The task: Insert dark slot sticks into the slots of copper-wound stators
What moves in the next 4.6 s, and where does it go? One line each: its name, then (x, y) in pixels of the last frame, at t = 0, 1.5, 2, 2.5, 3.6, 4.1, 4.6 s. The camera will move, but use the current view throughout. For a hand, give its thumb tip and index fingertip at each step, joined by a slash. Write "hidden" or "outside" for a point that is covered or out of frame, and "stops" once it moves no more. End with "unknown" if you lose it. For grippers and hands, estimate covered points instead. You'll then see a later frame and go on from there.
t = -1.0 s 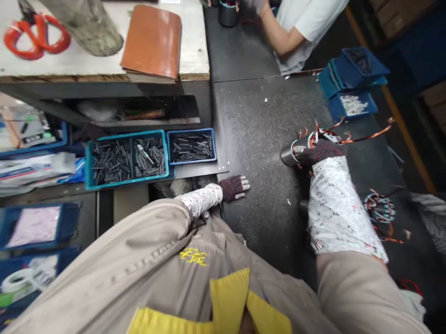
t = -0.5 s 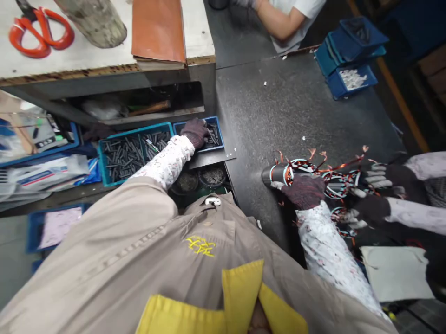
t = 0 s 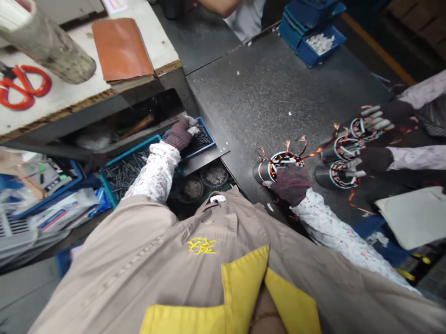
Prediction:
dark slot stick: hidden (254, 155) (258, 154) (258, 154) (264, 153) (256, 151) (262, 151)
left hand: (198, 131)/(197, 124) (260, 161)/(257, 153) (262, 160)/(263, 153) (260, 158)/(260, 156) (250, 143)/(247, 143) (239, 151)/(233, 126) (256, 138)/(257, 144)

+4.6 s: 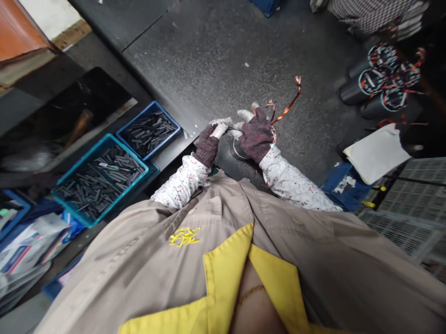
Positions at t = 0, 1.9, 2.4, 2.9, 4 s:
copper-wound stator with protruding leads: (247, 144) (252, 140) (252, 139) (253, 140) (261, 139)
dark slot stick: (232, 126) hidden hidden (235, 136) hidden
right hand: (231, 136)/(230, 128) (242, 158)/(251, 150) (241, 154)/(247, 147) (240, 156)/(247, 147) (263, 132)/(264, 127)

